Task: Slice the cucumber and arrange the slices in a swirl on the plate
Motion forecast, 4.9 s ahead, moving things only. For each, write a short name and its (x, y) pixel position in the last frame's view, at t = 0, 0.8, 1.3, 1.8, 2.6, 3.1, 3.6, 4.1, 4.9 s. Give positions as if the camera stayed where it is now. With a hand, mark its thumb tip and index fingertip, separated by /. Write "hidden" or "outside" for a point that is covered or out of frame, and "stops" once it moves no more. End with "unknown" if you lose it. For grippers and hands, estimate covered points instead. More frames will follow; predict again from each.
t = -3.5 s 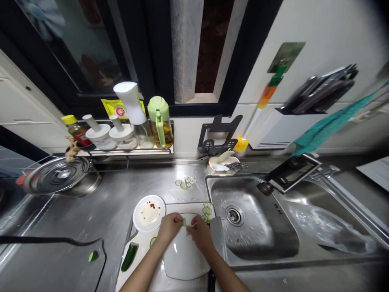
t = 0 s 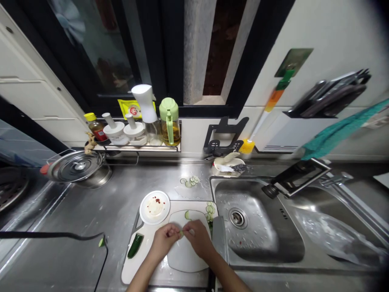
thin cucumber slice: (181, 233) (188, 230) (189, 220) stops
thin cucumber slice: hidden (159, 235) (159, 235) (159, 235) (159, 235) (159, 235) (159, 235) (160, 236) (185, 237)
left hand: (182, 232)/(179, 234) (187, 227)/(185, 226) (182, 220)/(184, 221) (182, 219)/(185, 221) (182, 219)/(185, 223) (155, 234)/(155, 227) (156, 237)/(159, 234) (156, 235)/(156, 240) (184, 228)/(183, 235)
right hand: (186, 231)/(184, 233) (196, 228)/(193, 229) (192, 212)/(192, 217) (192, 211)/(192, 215) (193, 213)/(193, 217) (196, 244)/(195, 250) (192, 255)/(191, 260) (188, 255)/(186, 259) (189, 237)/(188, 241)

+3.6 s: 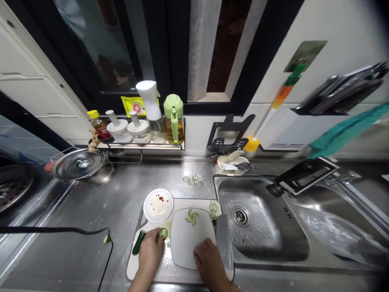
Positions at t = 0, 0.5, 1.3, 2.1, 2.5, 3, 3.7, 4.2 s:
thin cucumber slice: (163, 233) (164, 234) (189, 235) (201, 239) (205, 237) stops
left hand: (160, 235)/(163, 231) (161, 232)/(161, 238) (188, 227)/(187, 233) (201, 238)/(198, 236) (199, 237)/(202, 239) (200, 236)/(202, 238) (201, 236)/(203, 239) (198, 234)/(200, 237)
right hand: (197, 253)/(195, 258) (192, 253)/(190, 257) (193, 235)/(193, 239) (207, 237)/(206, 240) (213, 231)/(211, 235) (214, 229)/(212, 228) (218, 250)/(209, 236) (214, 249)/(209, 236)

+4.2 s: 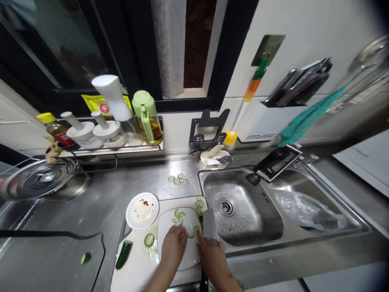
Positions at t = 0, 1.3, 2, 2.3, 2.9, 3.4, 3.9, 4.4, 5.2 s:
thin cucumber slice: (149, 240) (149, 240) (166, 243) (170, 244) (190, 249) (194, 235) (194, 233) (194, 233) (190, 234)
left hand: (184, 232)/(187, 235) (146, 242)/(148, 242) (167, 243)/(164, 245) (169, 231)/(171, 241) (189, 241)/(187, 239) (188, 229)/(191, 230) (189, 226)/(191, 230) (190, 227)/(191, 228) (157, 231)/(159, 233)
right hand: (202, 244)/(196, 232) (189, 262)/(183, 259) (172, 242)/(169, 243) (178, 242)/(175, 247) (197, 252)/(192, 250) (200, 237)/(196, 239) (199, 235)/(196, 239) (199, 235)/(196, 236) (198, 251)/(195, 254)

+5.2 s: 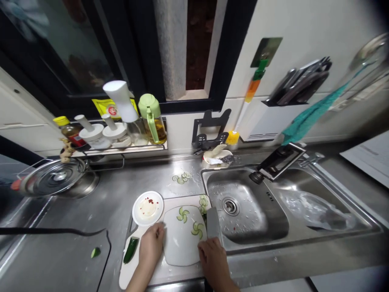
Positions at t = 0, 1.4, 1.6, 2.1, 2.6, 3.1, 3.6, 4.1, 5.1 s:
thin cucumber slice: hidden (160, 234) (172, 236) (177, 236) (183, 238) (185, 250) (183, 252) (182, 252) (175, 257)
left hand: (162, 228)/(164, 230) (159, 235)/(159, 239) (170, 235)/(170, 238) (178, 228)/(178, 235) (183, 234)/(182, 231) (180, 242)/(184, 241) (179, 243)/(183, 244) (179, 244)/(182, 243) (150, 241)/(153, 236)
right hand: (202, 247)/(199, 250) (186, 243)/(180, 240) (181, 237)/(175, 232) (184, 235)/(182, 239) (191, 238)/(187, 237) (193, 250)/(189, 252) (192, 251)/(188, 255) stops

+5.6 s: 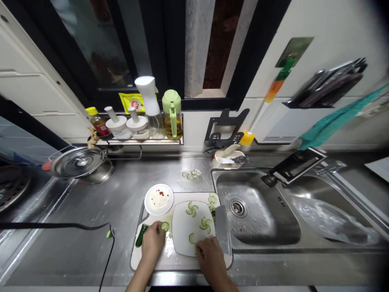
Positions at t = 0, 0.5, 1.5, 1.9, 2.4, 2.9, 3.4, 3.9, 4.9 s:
thin cucumber slice: (165, 226) (165, 226) (166, 227) (166, 227) (166, 229) (165, 229) (164, 228) (179, 233) (194, 244)
left hand: (160, 229)/(163, 226) (160, 229)/(163, 226) (161, 228)/(164, 226) (160, 228)/(163, 230) (160, 228)/(163, 232) (160, 228)/(163, 231) (162, 226)/(162, 227) (178, 225)/(179, 231) (187, 243)/(190, 248)
right hand: (199, 246)/(197, 251) (198, 247)/(195, 249) (198, 246)/(194, 247) (195, 245)/(193, 247) (171, 224)/(167, 226) (168, 224)/(165, 225) (168, 224)/(165, 227) (184, 230)/(180, 231) (201, 236)/(199, 239)

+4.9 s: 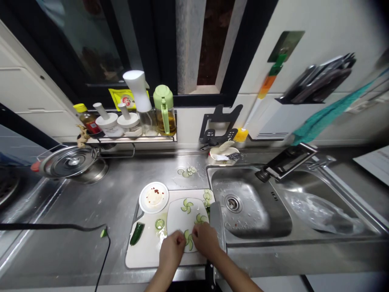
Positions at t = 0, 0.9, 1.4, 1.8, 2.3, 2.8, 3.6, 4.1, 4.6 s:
thin cucumber slice: (160, 224) (160, 224) (160, 224) (161, 223) (162, 223) (172, 224) (177, 223) (175, 224) (173, 222)
left hand: (182, 239)/(184, 243) (182, 238)/(184, 243) (162, 226)/(164, 228) (156, 225)/(158, 225) (160, 224)/(161, 224) (173, 223)/(172, 224) (177, 222)/(175, 218) (170, 224)/(171, 225) (166, 223)/(169, 226)
right hand: (195, 232)/(194, 234) (194, 231)/(193, 233) (195, 231)/(194, 235) (194, 232)/(194, 237) (189, 231)/(185, 233) (176, 222)/(175, 224) (183, 222)/(181, 224) (182, 219)/(181, 219) (179, 216)/(178, 219)

